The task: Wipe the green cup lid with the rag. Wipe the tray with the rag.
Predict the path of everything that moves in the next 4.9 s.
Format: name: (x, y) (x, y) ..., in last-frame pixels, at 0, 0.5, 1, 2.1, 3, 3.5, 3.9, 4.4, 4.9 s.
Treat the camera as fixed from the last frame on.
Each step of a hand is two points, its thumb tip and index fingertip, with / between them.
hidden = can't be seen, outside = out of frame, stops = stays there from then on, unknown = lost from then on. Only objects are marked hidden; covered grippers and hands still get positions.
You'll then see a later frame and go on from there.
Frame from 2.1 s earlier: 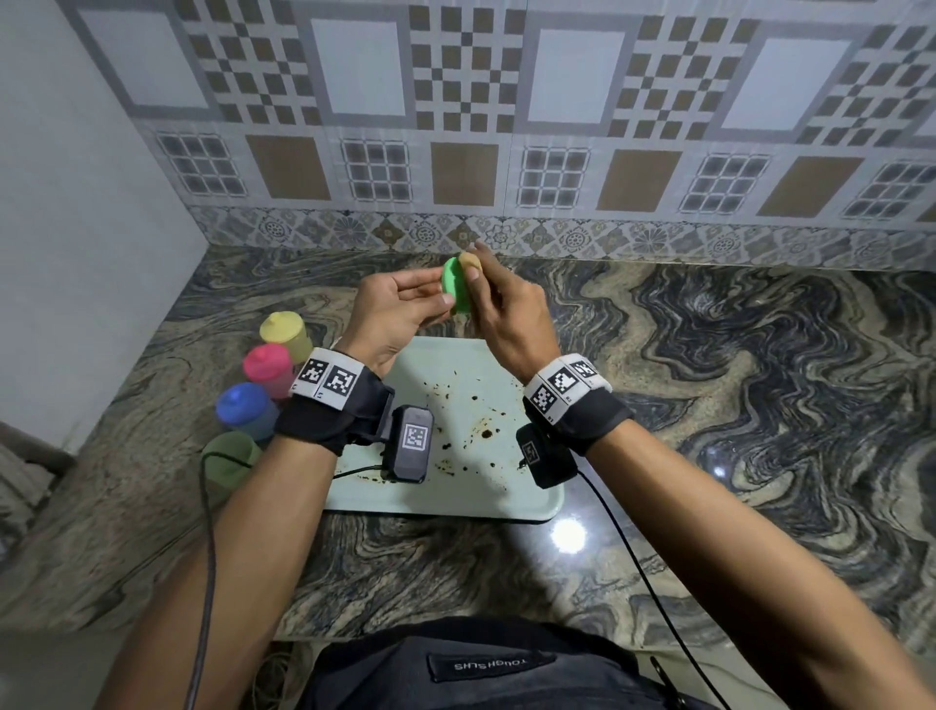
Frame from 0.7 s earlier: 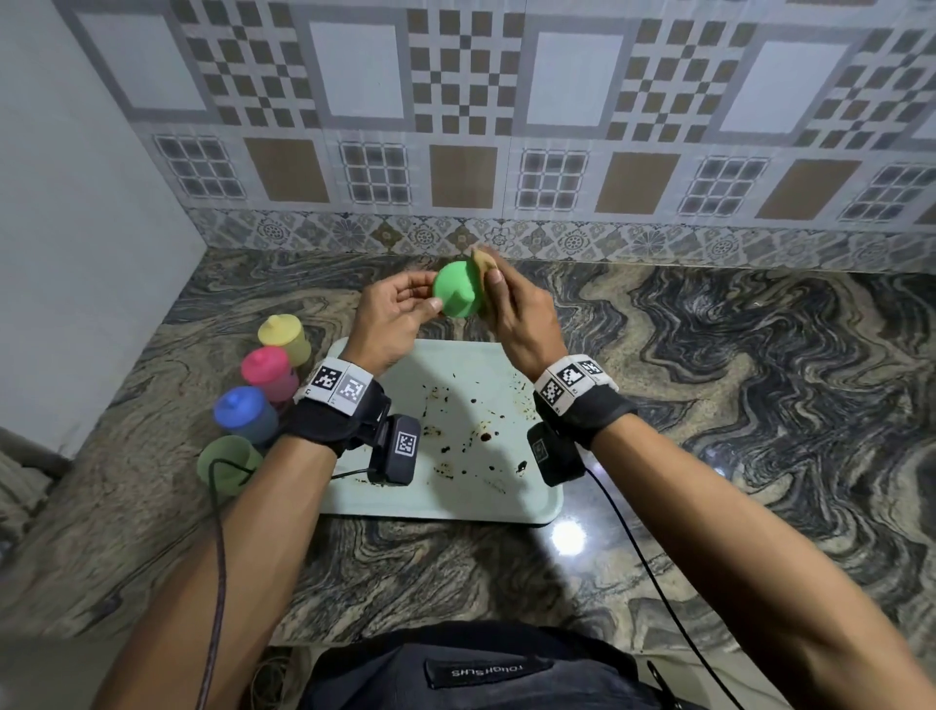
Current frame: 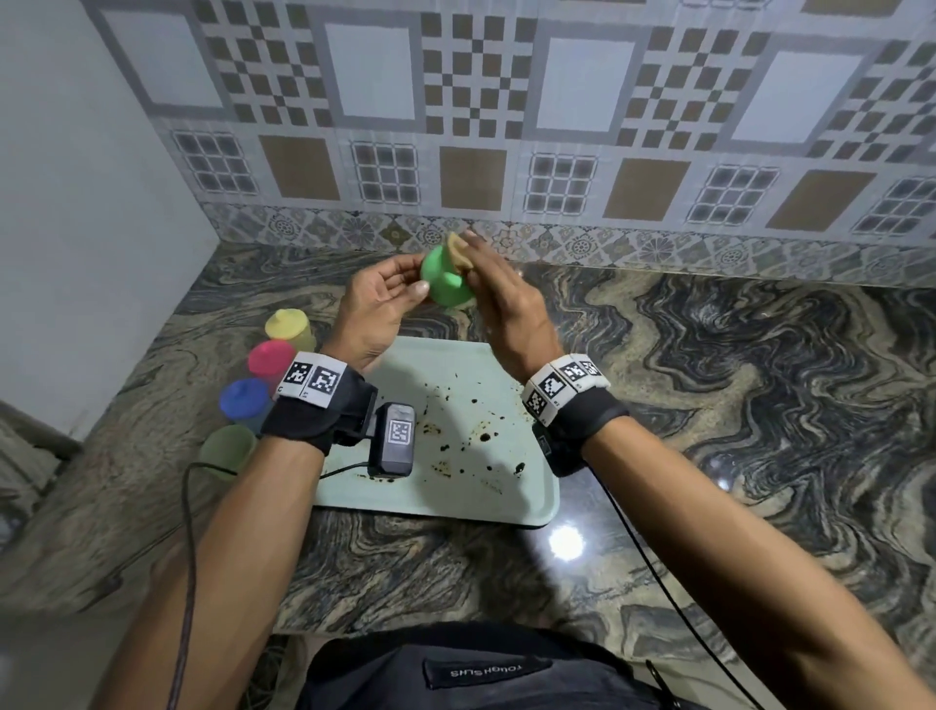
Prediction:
green cup lid: (445, 275) (394, 298) (341, 379) (233, 439) stops
yellow-brown rag: (458, 249) (405, 263) (358, 346) (337, 382) (363, 332) (372, 364) (408, 362) (515, 361) (537, 382)
left hand: (424, 294)/(423, 266) (395, 323)/(381, 275) (340, 379)/(317, 367) (234, 434)/(218, 438) (370, 514)/(311, 440) (359, 520)/(304, 426) (359, 515)/(303, 427) (358, 520)/(303, 430) (363, 523)/(309, 431)
right hand: (473, 273)/(463, 243) (418, 308)/(405, 262) (376, 369)/(356, 339) (354, 398)/(333, 374) (376, 340)/(361, 320) (344, 384)/(347, 360) (384, 381)/(387, 353) (493, 378)/(506, 352) (492, 389)/(520, 380)

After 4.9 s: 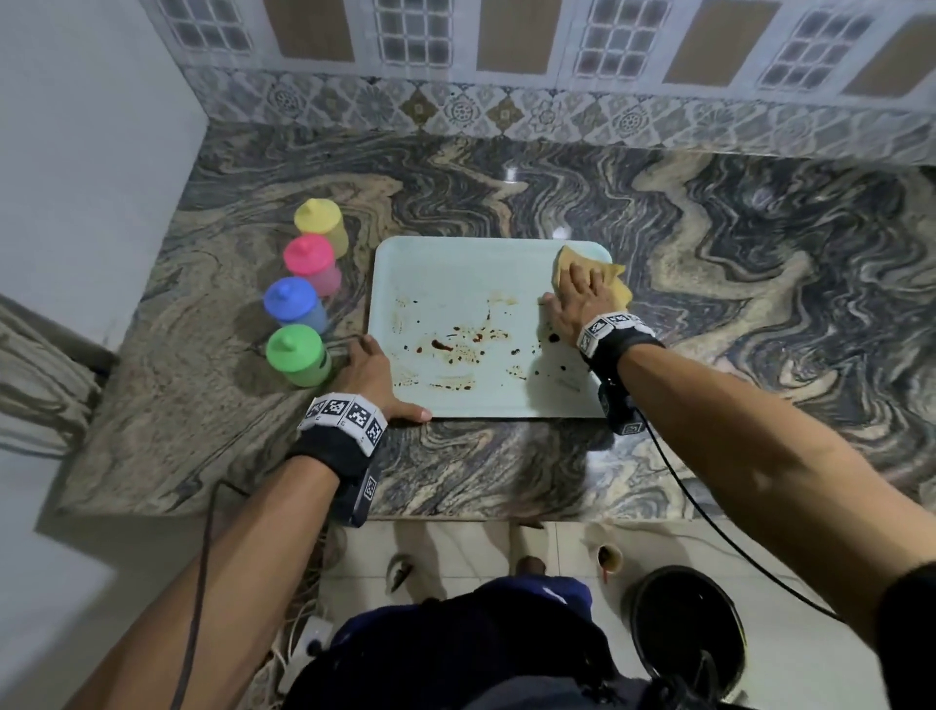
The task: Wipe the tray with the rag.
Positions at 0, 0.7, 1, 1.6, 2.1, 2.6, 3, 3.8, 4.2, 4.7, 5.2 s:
yellow-brown rag: (589, 275) (498, 288) (424, 283) (443, 314) (553, 309) (567, 350) (497, 334) (419, 361) (468, 374) (581, 364) (607, 378)
left hand: (431, 419)/(360, 333) (420, 414)/(359, 336) (415, 420)/(384, 355) (418, 415)/(357, 335) (418, 412)/(355, 338) (422, 424)/(379, 358) (408, 425)/(385, 363) (394, 409)/(384, 355) (408, 425)/(379, 354) (410, 428)/(380, 357) (406, 422)/(381, 355)
right hand: (545, 284)/(566, 275) (449, 300)/(474, 277) (388, 308)/(395, 280) (416, 346)/(415, 316) (510, 326)/(530, 309) (511, 361)/(544, 336) (450, 356)/(472, 321) (393, 396)/(385, 365) (445, 406)/(441, 374) (543, 389)/(552, 361) (563, 396)/(594, 391)

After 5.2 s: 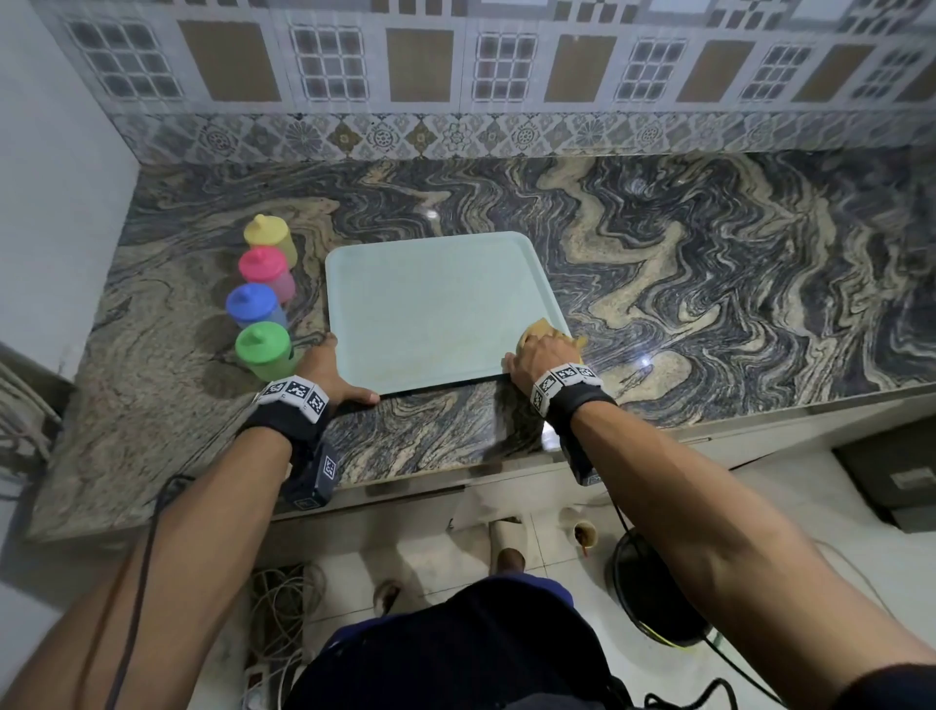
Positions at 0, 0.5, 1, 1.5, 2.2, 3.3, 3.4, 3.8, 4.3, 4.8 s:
yellow-brown rag: (544, 334) (501, 352) (425, 359) (384, 364) (427, 315) (359, 266) (359, 275) (365, 316) (374, 360) (405, 363)
right hand: (511, 354)/(537, 349) (466, 369)/(481, 359) (393, 384)/(399, 362) (362, 398)/(359, 379) (418, 298)/(422, 295) (338, 304)/(341, 280) (340, 315)/(342, 290) (351, 360)/(348, 332) (368, 399)/(355, 375) (401, 390)/(392, 378)

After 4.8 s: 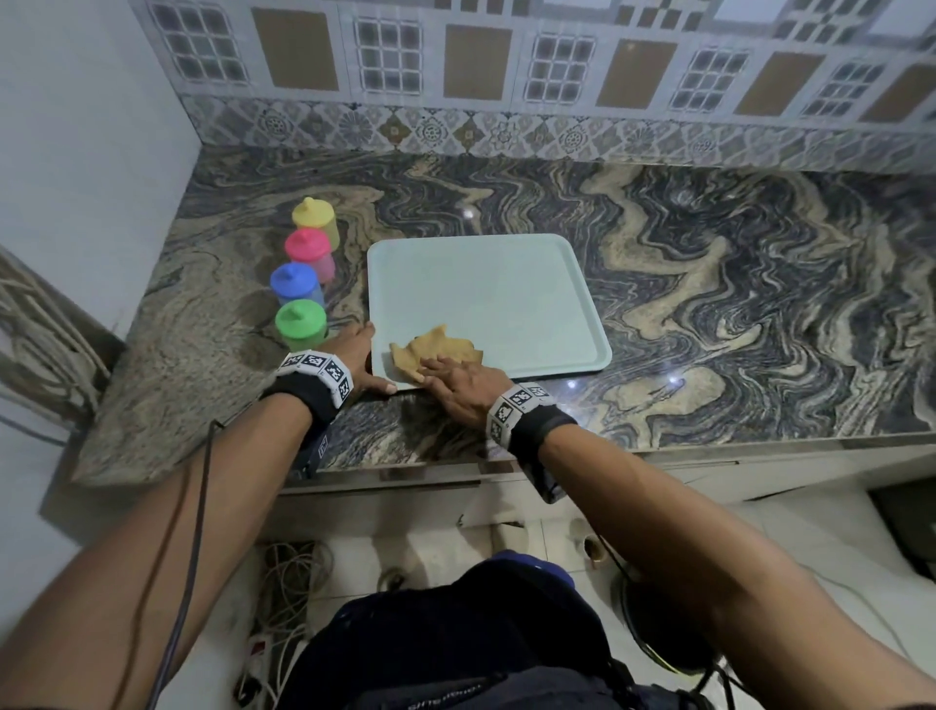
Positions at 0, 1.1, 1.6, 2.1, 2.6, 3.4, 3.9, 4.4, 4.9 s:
yellow-brown rag: (434, 353) (536, 268) (389, 249) (470, 242) (560, 246) (590, 337) (529, 328) (368, 262) (378, 261)
left hand: (398, 390)/(370, 327) (431, 381)/(403, 310) (426, 387)/(396, 331) (426, 389)/(403, 312) (431, 390)/(402, 313) (433, 386)/(403, 314) (423, 390)/(376, 315) (410, 387)/(381, 317) (412, 386)/(375, 319)
right hand: (428, 378)/(420, 367) (529, 265)/(543, 283) (369, 286)/(373, 260) (458, 268)/(459, 252) (529, 264)/(544, 255) (561, 358)/(573, 343) (526, 292)/(528, 313) (374, 272)/(380, 265) (378, 279)/(379, 261)

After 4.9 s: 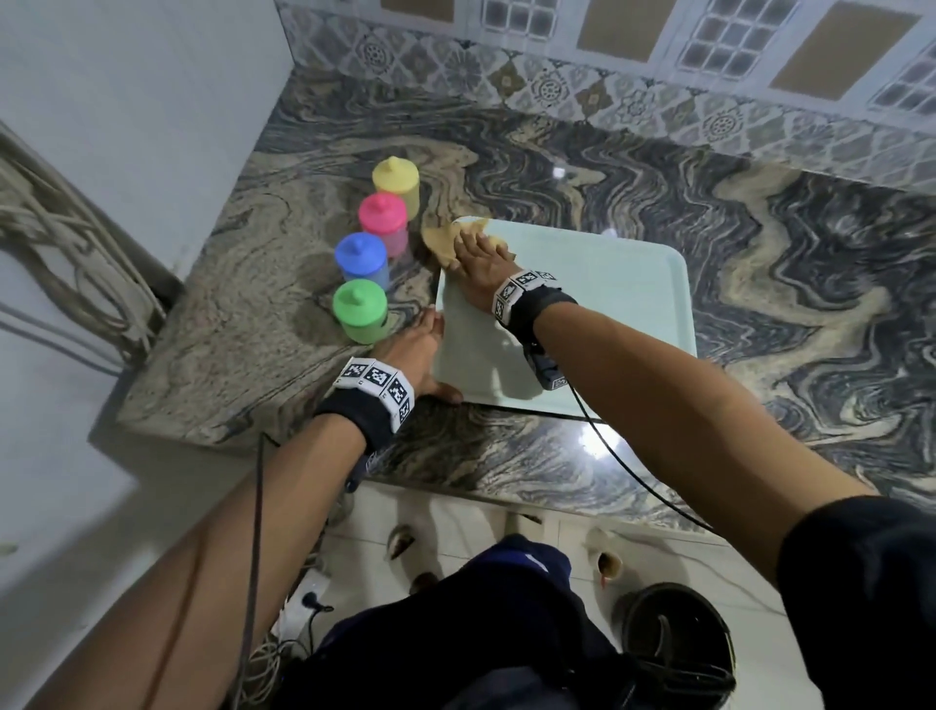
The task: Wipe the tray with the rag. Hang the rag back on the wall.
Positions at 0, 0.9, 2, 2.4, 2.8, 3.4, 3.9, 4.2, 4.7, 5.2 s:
yellow-brown rag: (456, 242) (453, 343) (481, 306) (438, 148) outside outside hidden hidden hidden hidden
left hand: (464, 400)/(440, 312) (444, 395)/(433, 330) (455, 301)/(462, 266) (403, 109)/(395, 88) outside unknown
right hand: (452, 264)/(458, 240) (451, 369)/(454, 362) (490, 247)/(497, 273) (455, 98)/(452, 67) outside outside unknown

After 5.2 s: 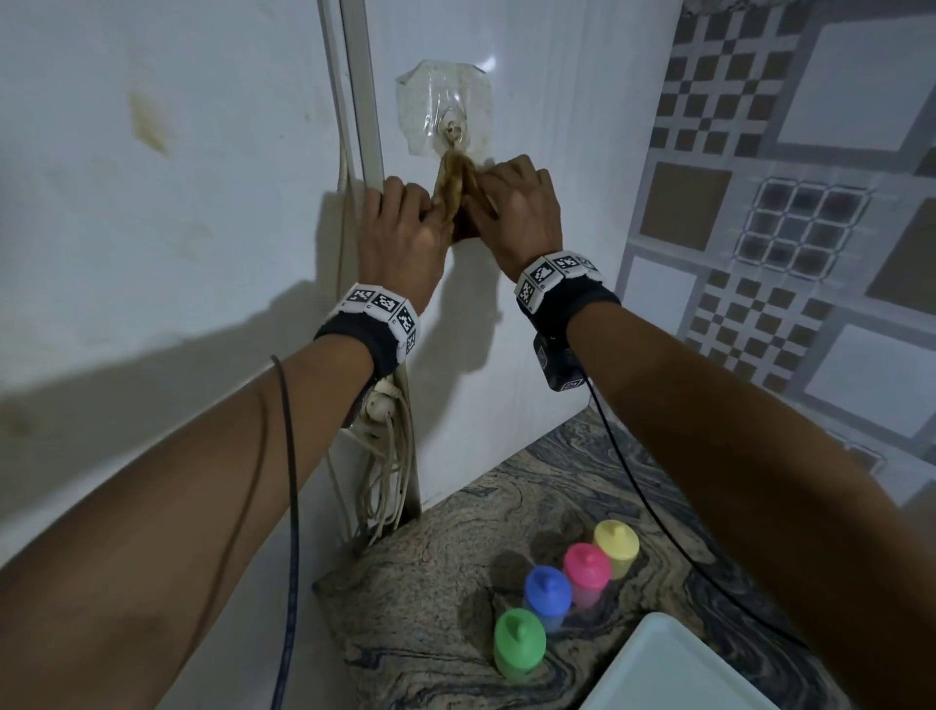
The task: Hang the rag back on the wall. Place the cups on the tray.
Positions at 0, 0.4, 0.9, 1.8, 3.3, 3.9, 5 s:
green cup lid: (519, 635) (519, 635) (519, 635) (509, 631) (686, 640) (677, 646) (677, 646)
green cup: (518, 662) (518, 662) (518, 662) (506, 651) (672, 663) stops
yellow-brown rag: (458, 190) (464, 203) (462, 261) (462, 261) (462, 261) (462, 261) hidden
blue lidded cup: (547, 597) (547, 597) (547, 597) (547, 631) (727, 689) hidden (739, 703)
pink lidded cup: (586, 572) (586, 572) (586, 572) (586, 572) hidden (592, 572) (742, 567)
yellow lidded cup: (616, 546) (616, 546) (616, 546) (616, 546) (616, 546) (615, 547) (848, 642)
left hand: (440, 218)/(430, 218) (457, 251)/(445, 223) (497, 478)/(491, 445) (512, 665)/(514, 613) (683, 660)/(702, 613) (601, 599)/(584, 556) (759, 596)/(746, 544)
right hand: (472, 196)/(477, 202) (480, 258)/(477, 222) (552, 470)/(529, 411) (567, 645)/(529, 580) (722, 686)/(748, 611) (641, 565)/(609, 504) (844, 663)/(849, 590)

